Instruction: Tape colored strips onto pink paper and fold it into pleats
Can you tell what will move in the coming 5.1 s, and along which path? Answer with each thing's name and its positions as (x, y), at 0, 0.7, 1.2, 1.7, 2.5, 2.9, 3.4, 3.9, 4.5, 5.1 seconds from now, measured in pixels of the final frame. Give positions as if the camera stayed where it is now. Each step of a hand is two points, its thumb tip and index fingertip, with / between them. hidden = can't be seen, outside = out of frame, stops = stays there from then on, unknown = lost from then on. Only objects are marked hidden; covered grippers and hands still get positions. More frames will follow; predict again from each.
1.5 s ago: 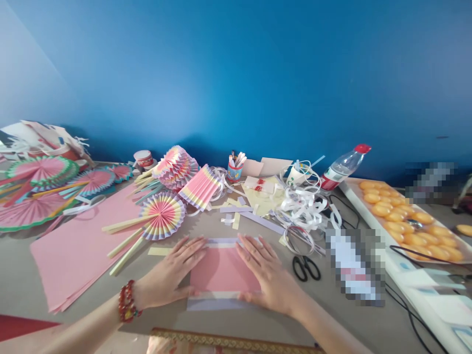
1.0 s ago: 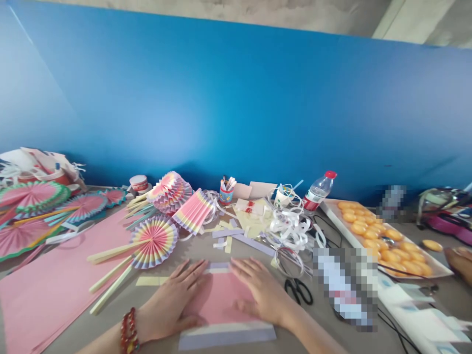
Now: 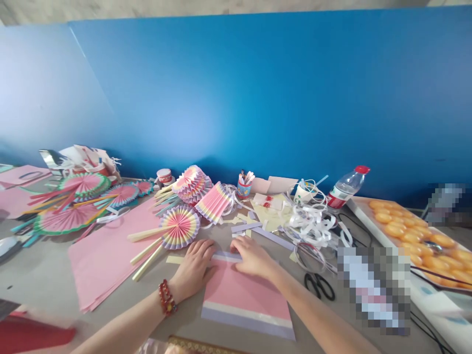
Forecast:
pink paper with lavender borders: (247, 292) (247, 292) (247, 292) (250, 287) (252, 276) (244, 270) (240, 272) (243, 270) stops
white tape backing strip: (227, 259) hidden hidden hidden hidden hidden hidden hidden hidden (244, 245)
left hand: (214, 264)/(220, 250) (217, 263)/(222, 249) (212, 255)/(222, 249) (211, 252)/(221, 249) (222, 244)/(221, 249) (222, 247)/(220, 255) (221, 251)/(221, 258) (221, 254)/(223, 259) (220, 255)/(222, 260) (218, 248)/(215, 258)
right hand: (235, 264)/(232, 253) (225, 262)/(224, 254) (226, 258)/(223, 254) (225, 258)/(222, 254) (234, 244)/(235, 247) (229, 246)/(226, 249) (229, 250)/(225, 251) (229, 250)/(225, 253) (229, 251)/(226, 255) (253, 241)/(254, 246)

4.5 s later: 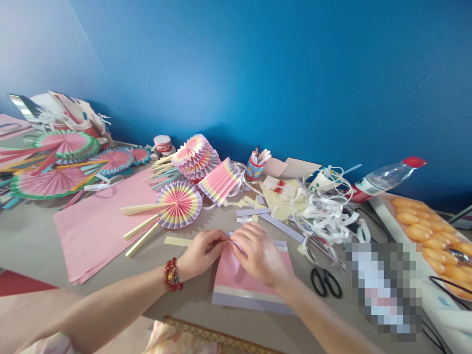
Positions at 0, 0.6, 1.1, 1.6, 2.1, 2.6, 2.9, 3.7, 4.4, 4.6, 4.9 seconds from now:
pink paper with lavender borders: (256, 272) (255, 274) (257, 262) (254, 267) (256, 267) (256, 264) (257, 267) (273, 257) (273, 268) stops
white tape backing strip: hidden (253, 235) (381, 238) (342, 199) hidden hidden hidden hidden hidden hidden hidden
left hand: (225, 243)/(226, 248) (223, 236)/(218, 245) (223, 227)/(217, 236) (227, 232)/(221, 241) (229, 234)/(224, 243) (225, 233)/(223, 240) (225, 237)/(223, 244) (232, 267)/(225, 269) (237, 280)/(231, 282) (238, 281)/(232, 283) (239, 283)/(233, 288)
right hand: (235, 241)/(231, 244) (265, 233)/(265, 239) (444, 231)/(438, 238) (352, 187)/(349, 182) (360, 193)/(357, 180) (286, 235)/(283, 214) (264, 246)/(250, 215) (277, 238)/(261, 211) (246, 279)/(243, 283) stops

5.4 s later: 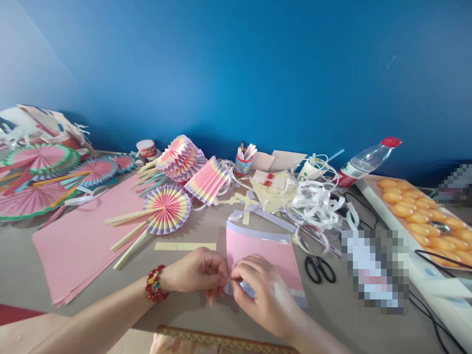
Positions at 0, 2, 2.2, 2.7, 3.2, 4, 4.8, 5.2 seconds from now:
pink paper with lavender borders: (263, 263) (242, 258) (242, 258) (246, 270) (246, 267) stops
white tape backing strip: (251, 289) (312, 180) hidden hidden hidden hidden hidden hidden
pale yellow paper strip: (185, 247) (185, 247) (185, 247) (185, 247) (190, 245) (180, 244) (172, 249) (179, 247)
right hand: (238, 279)/(235, 285) (313, 157)/(308, 160) (320, 160)/(312, 161) (270, 245)/(260, 244) (266, 243)/(256, 241) (291, 230)/(282, 226) (283, 241)/(276, 235) (283, 242)/(274, 236)

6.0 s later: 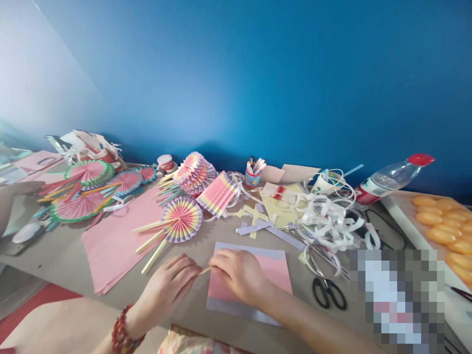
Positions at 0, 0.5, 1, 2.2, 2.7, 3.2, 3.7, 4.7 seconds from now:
pale yellow paper strip: (204, 271) (214, 268) (243, 271) (242, 262) (239, 265) (240, 251) stops
left hand: (193, 274)/(204, 273) (177, 253)/(191, 246) (228, 274)/(224, 279) (214, 253)/(213, 256) (212, 255)/(213, 257) (212, 242)/(216, 241) stops
right hand: (217, 268)/(210, 266) (246, 272)/(230, 267) (266, 273)/(254, 266) (269, 264)/(265, 262) (269, 265)/(264, 267) (267, 251)/(264, 254) (267, 250)/(262, 250) (268, 250)/(262, 247)

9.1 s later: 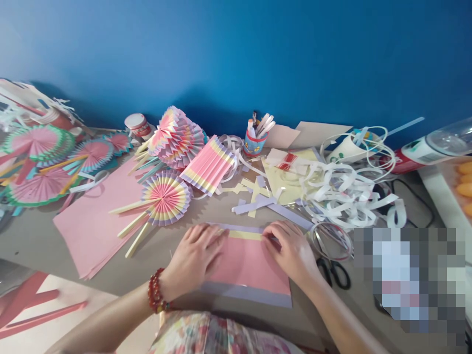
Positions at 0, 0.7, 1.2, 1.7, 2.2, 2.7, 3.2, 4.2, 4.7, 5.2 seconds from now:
pale yellow paper strip: (255, 187) (255, 187) (255, 187) (255, 187) (255, 187) (251, 174) (267, 174) (241, 264) (228, 282) (224, 282)
left hand: (220, 254)/(230, 233) (211, 273)/(216, 236) (209, 264)/(217, 236) (236, 292)/(247, 248) (228, 263)/(241, 241) (233, 272)/(245, 251) (227, 260)/(240, 244) (213, 263)/(209, 266) (200, 272)/(196, 277) (192, 272)/(190, 277)
right hand: (268, 236)/(267, 239) (268, 235)/(267, 240) (271, 241)/(262, 242) (255, 223)/(255, 221) (274, 229)/(271, 232) (243, 184)/(245, 179) (289, 147)/(281, 151) (276, 269)/(270, 261) (262, 287)/(261, 294) (253, 283)/(253, 291)

